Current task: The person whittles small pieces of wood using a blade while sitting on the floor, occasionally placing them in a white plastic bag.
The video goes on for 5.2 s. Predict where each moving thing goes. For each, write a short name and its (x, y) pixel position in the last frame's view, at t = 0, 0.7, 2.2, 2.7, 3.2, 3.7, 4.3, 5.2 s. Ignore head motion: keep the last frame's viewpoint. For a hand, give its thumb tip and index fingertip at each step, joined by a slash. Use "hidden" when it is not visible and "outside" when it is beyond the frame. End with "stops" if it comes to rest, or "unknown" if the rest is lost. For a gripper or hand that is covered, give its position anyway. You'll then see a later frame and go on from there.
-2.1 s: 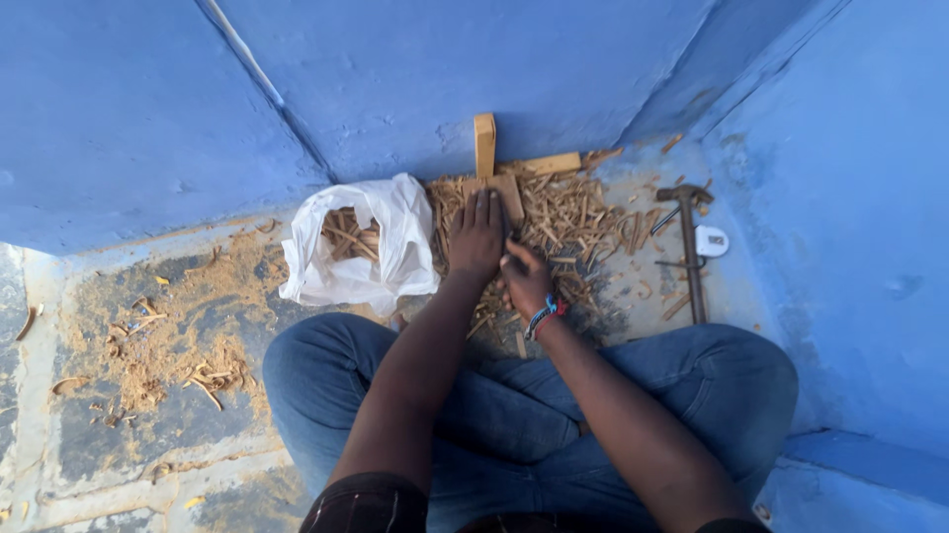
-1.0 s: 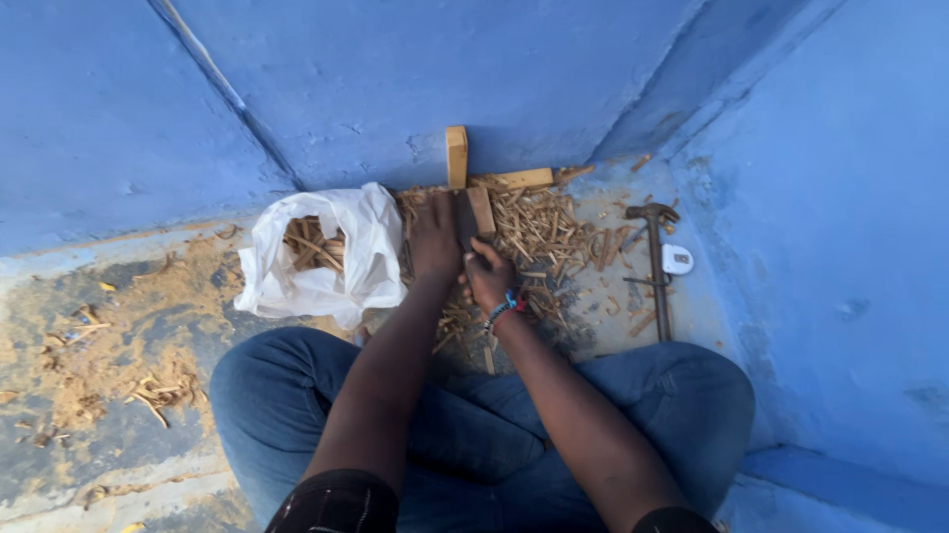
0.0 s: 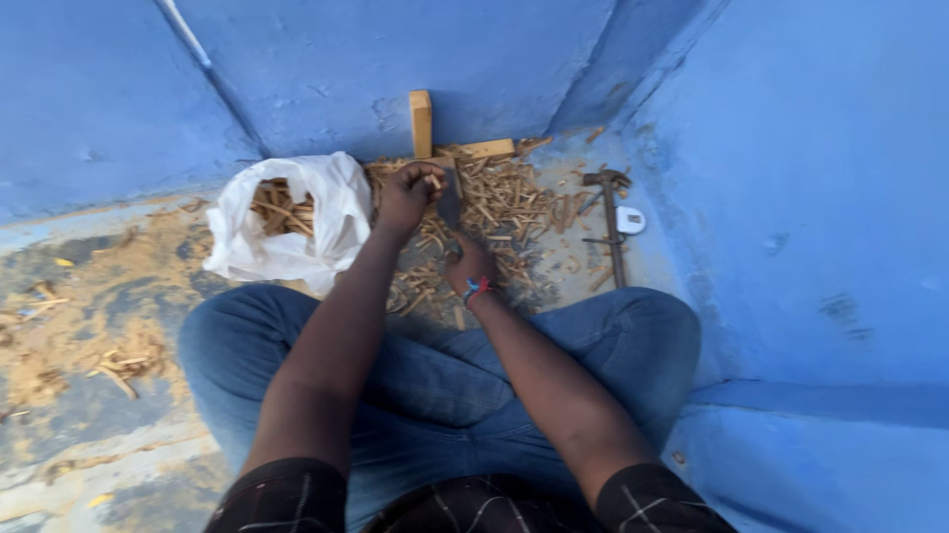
short thin wooden stick: (433, 181) (453, 216) (463, 196) (402, 189) (360, 206) (358, 174) hidden hidden
short thin wooden stick: hidden hidden (567, 208) (568, 179) (534, 225) (538, 215) (523, 194) (444, 182)
slim wooden stick: hidden hidden (558, 211) (562, 188) hidden hidden (529, 219) (480, 216)
left hand: (425, 182)/(435, 174) (446, 200)/(451, 184) (459, 170)/(468, 157) (390, 156)/(399, 162) (369, 163)/(381, 175) (369, 179)/(373, 160) (287, 194)/(290, 178) (448, 188)/(450, 180)
right hand: (449, 254)/(450, 230) (563, 190)/(562, 171) (549, 183)/(550, 185) (544, 190)/(543, 177) (518, 226)/(523, 198) (511, 218)/(509, 189) (513, 191)/(511, 197) (477, 207)/(472, 195)

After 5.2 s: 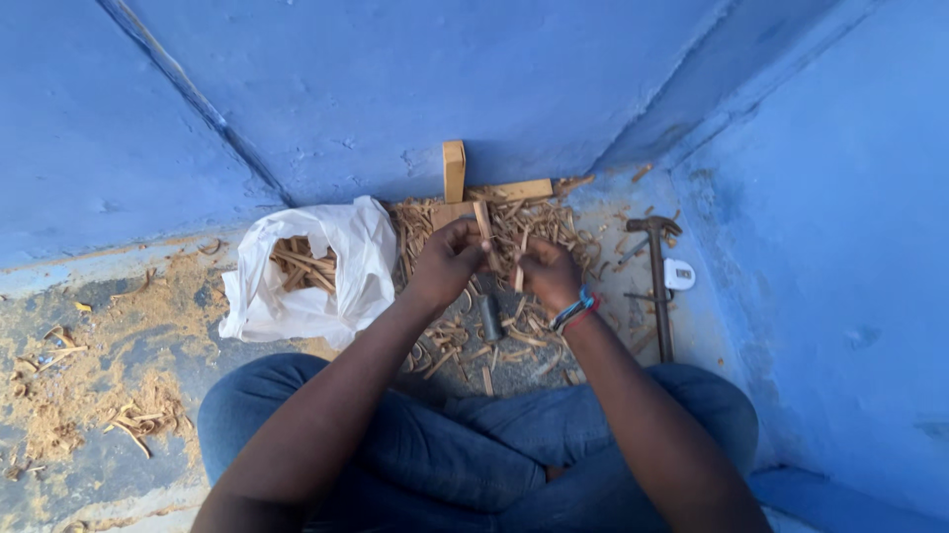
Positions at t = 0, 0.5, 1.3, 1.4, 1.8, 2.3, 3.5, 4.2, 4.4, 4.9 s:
wide flat metal chisel: (485, 295) (485, 295) (508, 260) (520, 263) (495, 272) (496, 262) (483, 269) stops
short thin wooden stick: (485, 234) (495, 242) (500, 243) (480, 221) (447, 204) (451, 213) stops
left hand: (490, 242)/(492, 231) (489, 237)/(490, 208) (468, 226)/(470, 217) (459, 221)/(454, 217) (437, 234)/(444, 222) (448, 245)/(445, 228) (441, 243)/(448, 234) (450, 242)/(457, 230) stops
right hand: (518, 253)/(513, 237) (501, 274)/(502, 258) (502, 270)/(502, 270) (507, 264)/(507, 263) (489, 286)/(495, 264) (489, 285)/(494, 266) (478, 297)/(482, 275) stops

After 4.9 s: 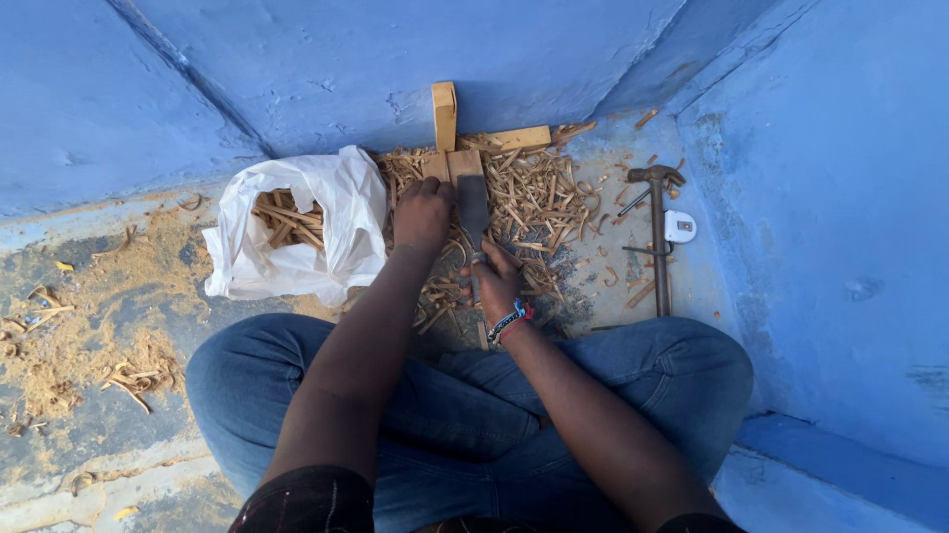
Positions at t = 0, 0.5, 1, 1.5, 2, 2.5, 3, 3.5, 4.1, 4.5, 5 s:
wide flat metal chisel: (474, 232) (486, 242) (468, 247) (468, 228) (468, 224) (469, 219) (478, 213) (476, 217) (482, 214) (485, 236) (470, 231)
left hand: (444, 201)/(446, 194) (468, 234)/(470, 191) (470, 247)/(469, 214) (467, 242)/(466, 203) (467, 219)/(468, 178) (457, 212)/(459, 168) (443, 189)/(446, 177) (440, 198)/(447, 186) (448, 206)/(445, 160) (481, 240)/(482, 204) (472, 240)/(468, 200)
right hand: (474, 261)/(475, 240) (484, 263)/(486, 242) (478, 274)/(473, 245) (471, 256)/(470, 243) (471, 235)/(469, 218) (471, 228)/(473, 208) (480, 234)/(485, 214) (476, 237)/(481, 217) (481, 234)/(485, 213) (488, 251)/(485, 234) (479, 249)/(475, 235)

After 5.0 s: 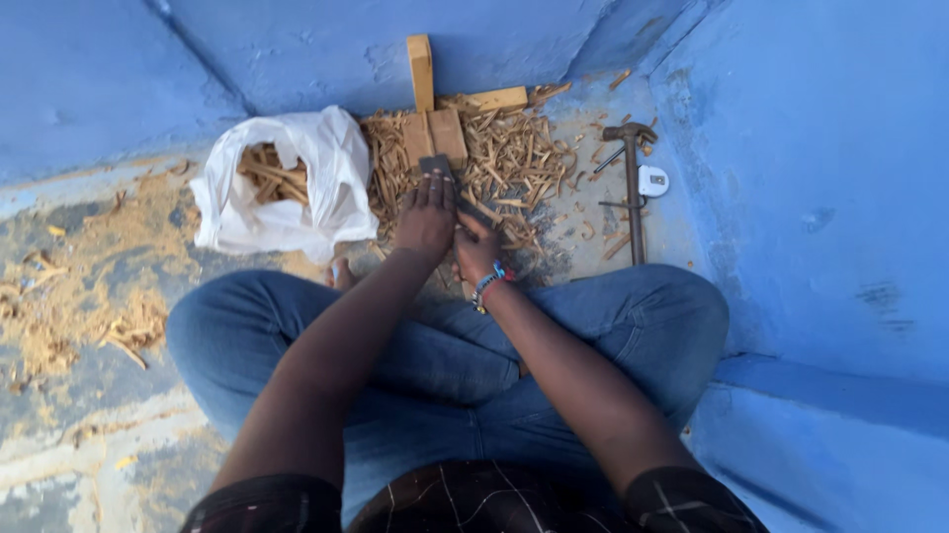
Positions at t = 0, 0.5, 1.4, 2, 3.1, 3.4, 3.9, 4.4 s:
wide flat metal chisel: (446, 207) (439, 187) (442, 162) (465, 178) (463, 198) (453, 211) (439, 179) (424, 201)
left hand: (450, 216)/(444, 177) (442, 203)/(440, 184) (418, 172)/(420, 136) (410, 173)/(414, 163) (460, 215)/(469, 167) (455, 227)/(455, 183) (438, 173)/(439, 138) (440, 207)/(453, 165)
right hand: (456, 225)/(452, 211) (451, 212)/(448, 196) (443, 193)/(449, 174) (463, 197)/(470, 182) (466, 213)/(464, 199) (462, 226)/(458, 211) (445, 184)/(443, 173) (435, 219)/(435, 216)

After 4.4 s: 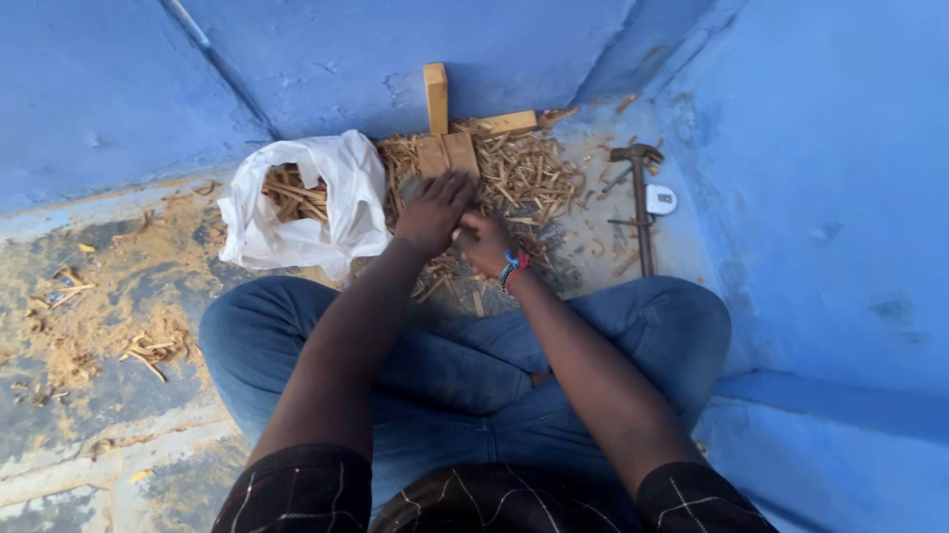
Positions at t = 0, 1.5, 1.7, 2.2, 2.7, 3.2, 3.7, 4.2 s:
wide flat metal chisel: (445, 216) (466, 219) (470, 216) (482, 214) (484, 220) (466, 216) (492, 224) (479, 232)
left hand: (459, 223)/(473, 182) (498, 179)/(495, 193) (473, 162)/(478, 157) (441, 194)/(446, 179) (438, 184)/(442, 174) (445, 185)/(444, 176) (487, 222)/(500, 197) (480, 233)/(480, 200)
right hand: (455, 234)/(454, 231) (477, 227)/(471, 235) (479, 221)/(475, 209) (484, 226)/(487, 211) (471, 233)/(483, 210) (461, 231)/(472, 211) (489, 235)/(493, 216) (484, 253)/(483, 226)

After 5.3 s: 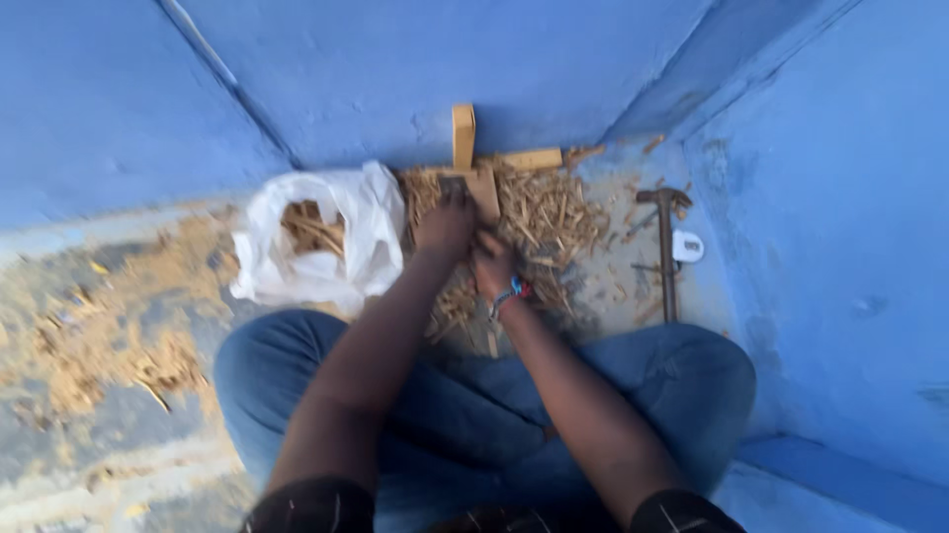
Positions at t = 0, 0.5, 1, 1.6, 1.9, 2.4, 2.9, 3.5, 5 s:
wide flat metal chisel: (467, 227) (480, 228) (478, 252) (493, 232) (496, 233) (492, 243) (488, 240) (477, 234) (472, 205)
left hand: (460, 199)/(458, 178) (439, 172)/(444, 162) (449, 193)/(444, 189) (455, 197)/(441, 201) (457, 207)/(458, 194) (462, 203)/(464, 190) (452, 207)/(441, 179) (477, 231)/(497, 254) (475, 192)/(496, 214)
right hand: (469, 233)/(468, 214) (481, 247)/(488, 226) (479, 273)/(486, 251) (488, 252)/(496, 233) (492, 252)/(501, 234) (492, 260)/(498, 242) (485, 259)/(494, 239) (484, 256)/(481, 240) (470, 215)/(472, 199)

